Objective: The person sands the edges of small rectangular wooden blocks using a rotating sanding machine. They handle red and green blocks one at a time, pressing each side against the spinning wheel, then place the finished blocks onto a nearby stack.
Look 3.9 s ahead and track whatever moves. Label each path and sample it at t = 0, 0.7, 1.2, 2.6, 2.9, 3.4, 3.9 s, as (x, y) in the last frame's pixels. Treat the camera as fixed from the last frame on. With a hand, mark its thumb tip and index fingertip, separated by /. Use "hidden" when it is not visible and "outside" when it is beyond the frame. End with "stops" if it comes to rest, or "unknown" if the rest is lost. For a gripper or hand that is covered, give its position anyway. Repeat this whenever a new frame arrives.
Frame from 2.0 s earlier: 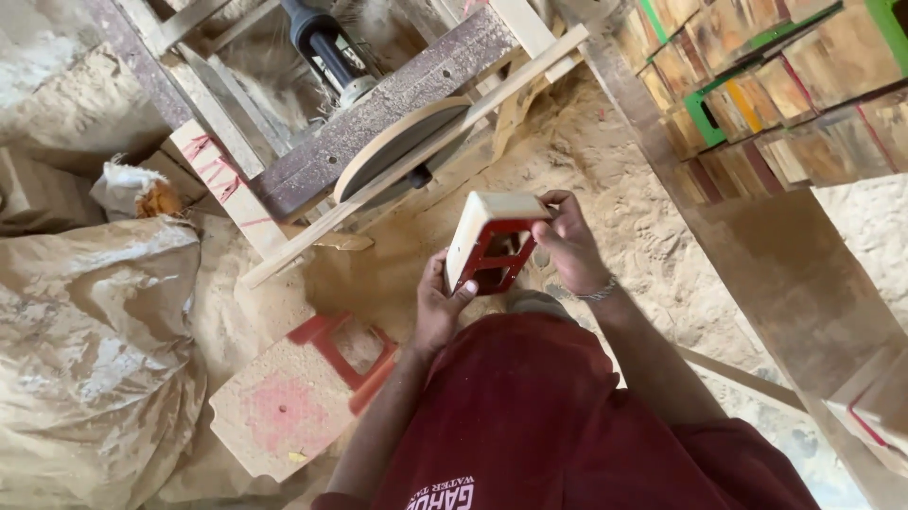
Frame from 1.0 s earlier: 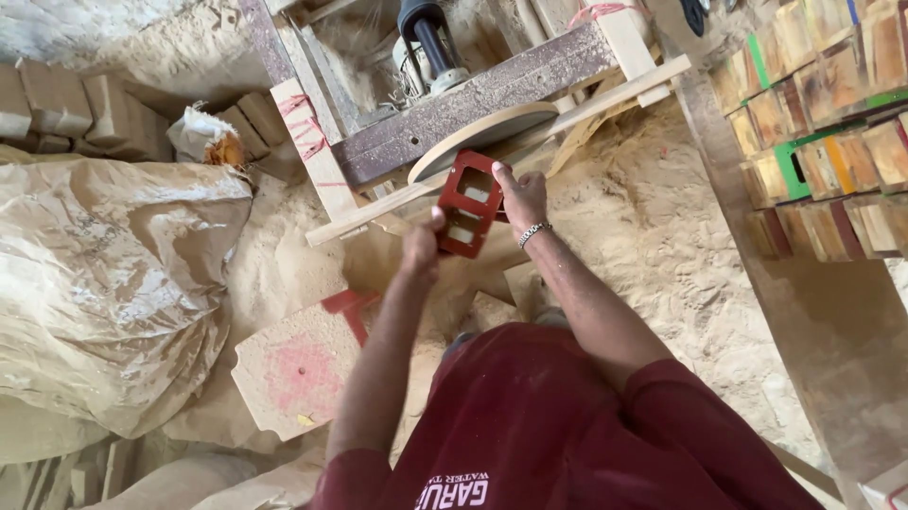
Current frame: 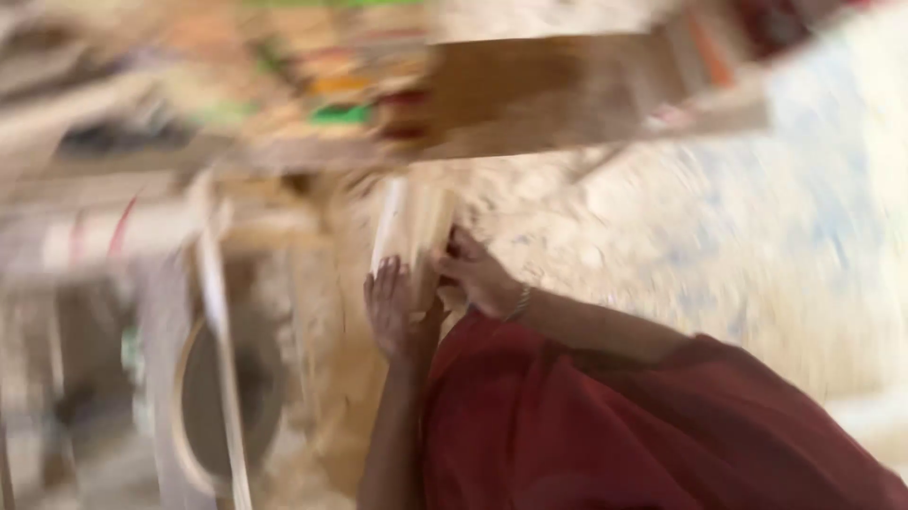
left hand: (438, 286)/(403, 266) (459, 314)/(441, 305) (443, 354)/(427, 349) outside outside outside outside

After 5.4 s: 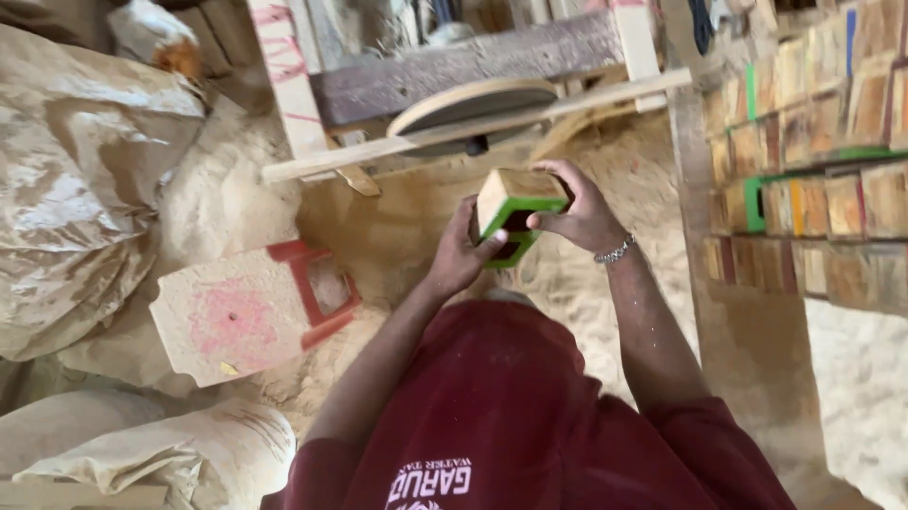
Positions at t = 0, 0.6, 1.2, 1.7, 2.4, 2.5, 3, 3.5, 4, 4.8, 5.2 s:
green-faced wooden block: (516, 217) (469, 163) (490, 175) (543, 167) (603, 140) (612, 135) (546, 199) (471, 142) (446, 136) (534, 144) (585, 128)
left hand: (504, 235)/(488, 201) (449, 153)/(459, 163) (474, 170)/(477, 176) (528, 160)/(510, 166) (589, 131)/(573, 142) (600, 123)/(573, 134) (517, 209)/(511, 178) (438, 152)/(449, 158) (407, 139)/(424, 155) (498, 143)/(506, 167) (549, 131)/(553, 155)
right hand: (530, 224)/(538, 176) (493, 144)/(479, 157) (516, 159)/(500, 188) (574, 148)/(551, 170) (636, 126)/(614, 140) (644, 122)/(621, 137) (560, 195)/(575, 154) (517, 132)/(500, 154) (493, 122)/(479, 148) (586, 139)/(574, 148) (642, 117)/(618, 136)

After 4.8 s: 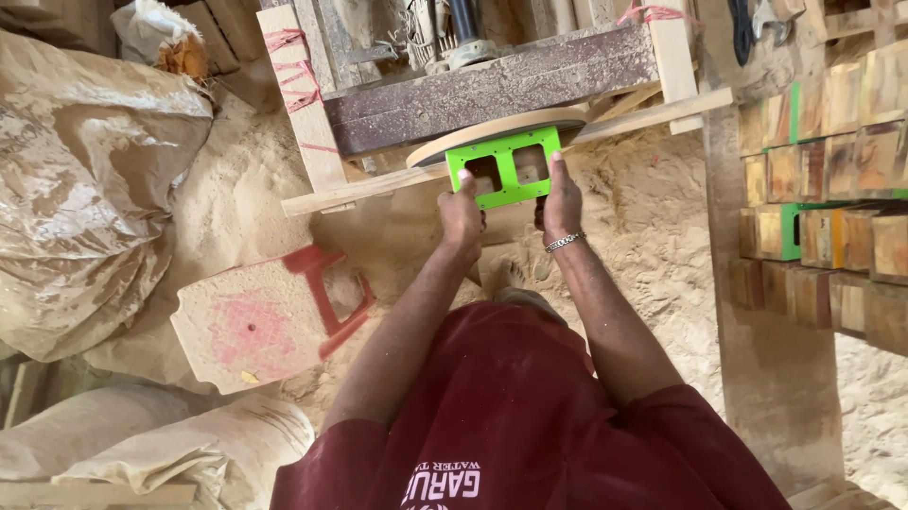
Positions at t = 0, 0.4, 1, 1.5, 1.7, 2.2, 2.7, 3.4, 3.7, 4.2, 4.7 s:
green-faced wooden block: (505, 167) (557, 145) (614, 108) (523, 211) (498, 178) (478, 162) (508, 174) (578, 150) (595, 133) (526, 180) (521, 129)
left hand: (466, 173)/(478, 195) (519, 152)/(528, 173) (572, 118)/(584, 134) (508, 214)/(506, 193) (475, 174)/(486, 172) (459, 159)/(470, 172) (492, 172)/(493, 181) (560, 142)/(539, 155) (579, 127)/(571, 146) (473, 180)/(491, 166) (471, 140)/(489, 137)
right hand: (559, 158)/(548, 164) (614, 129)/(592, 151) (673, 99)/(644, 127) (541, 190)/(548, 171) (518, 166)/(503, 168) (502, 146)/(487, 172) (535, 158)/(517, 178) (608, 135)/(589, 144) (624, 122)/(602, 139) (576, 149)/(564, 147) (560, 101)/(552, 129)

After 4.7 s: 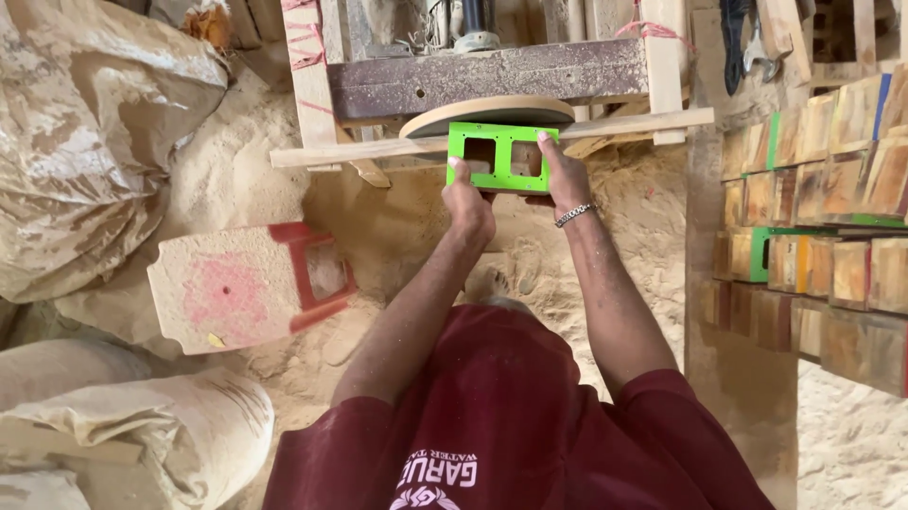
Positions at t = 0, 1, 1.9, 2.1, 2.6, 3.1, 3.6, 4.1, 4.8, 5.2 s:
green-faced wooden block: (502, 157) (471, 197) (458, 200) (470, 184) (476, 189) (460, 188) (443, 178) (479, 206) (472, 182) (461, 185)
left hand: (453, 161)/(471, 160) (432, 164)/(446, 171) (421, 222)/(431, 219) (435, 205)/(452, 199) (440, 203)/(458, 205) (424, 194)/(437, 196) (409, 175)/(416, 183) (442, 200)/(439, 198) (426, 176)/(448, 172) (419, 162)/(442, 165)
right hand: (541, 136)/(532, 162) (515, 201)/(491, 216) (492, 170)/(485, 174) (499, 149)/(497, 164) (504, 151)/(522, 174) (495, 154)/(499, 183) (489, 171)/(483, 180) (516, 187)/(504, 190) (509, 155)/(493, 176) (501, 172)/(480, 187)

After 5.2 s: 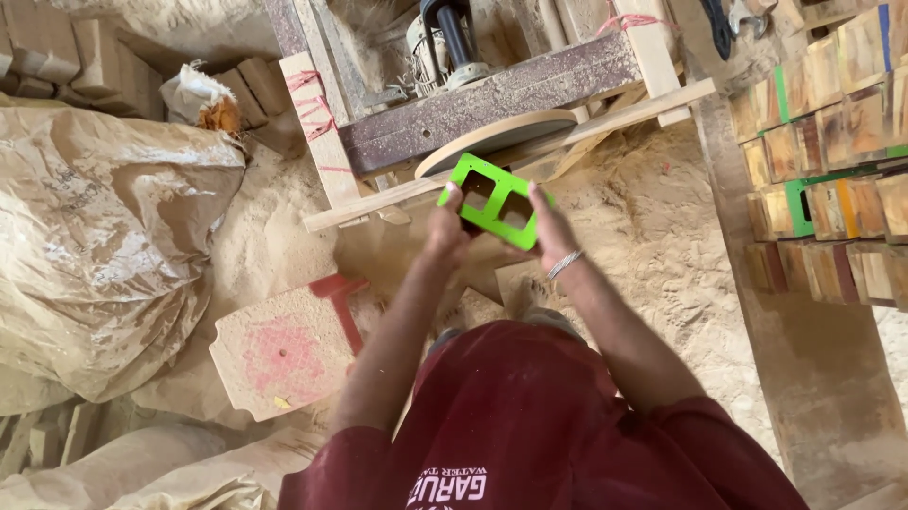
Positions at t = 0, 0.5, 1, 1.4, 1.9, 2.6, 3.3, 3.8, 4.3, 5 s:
green-faced wooden block: (495, 201) (494, 196) (490, 260) (481, 205) (485, 215) (478, 213) (490, 227) (474, 208) (465, 143) (444, 140)
left hand: (451, 184)/(474, 184) (452, 171)/(475, 173) (482, 228)/(477, 218) (450, 229)/(470, 223) (451, 226)/(471, 227) (444, 224)/(467, 226) (478, 270)/(475, 255) (458, 244)/(462, 231) (447, 154)/(461, 156) (429, 148)/(443, 155)
right hand: (533, 184)/(514, 201) (533, 183)/(510, 201) (515, 223)/(505, 214) (502, 169)/(498, 177) (508, 176)/(521, 202) (497, 169)/(511, 197) (556, 230)/(513, 217) (530, 207)/(500, 201) (510, 132)/(489, 145) (485, 122)/(470, 139)

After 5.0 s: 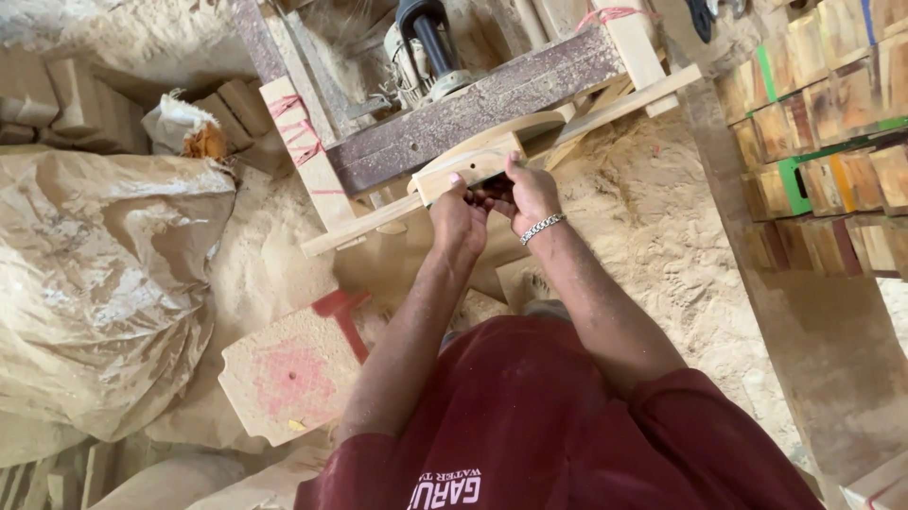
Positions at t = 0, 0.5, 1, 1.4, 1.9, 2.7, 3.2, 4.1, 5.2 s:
green-faced wooden block: (468, 167) (534, 159) (641, 138) (719, 243) (666, 293) (547, 164) (543, 142) (661, 129) outside
left hand: (453, 174)/(466, 181) (524, 165)/(537, 163) (641, 149)/(645, 144) (629, 256)/(645, 247) (629, 302)/(636, 276) (521, 174)/(529, 167) (518, 155)/(522, 151) (645, 152)/(644, 139) (717, 375)/(709, 374)
right hand: (512, 151)/(495, 167) (588, 139)/(567, 157) (700, 127)/(671, 141) (794, 223)/(755, 206) (659, 241)/(634, 238) (589, 157)/(565, 167) (582, 137)/(562, 150) (724, 124)/(692, 115) outside

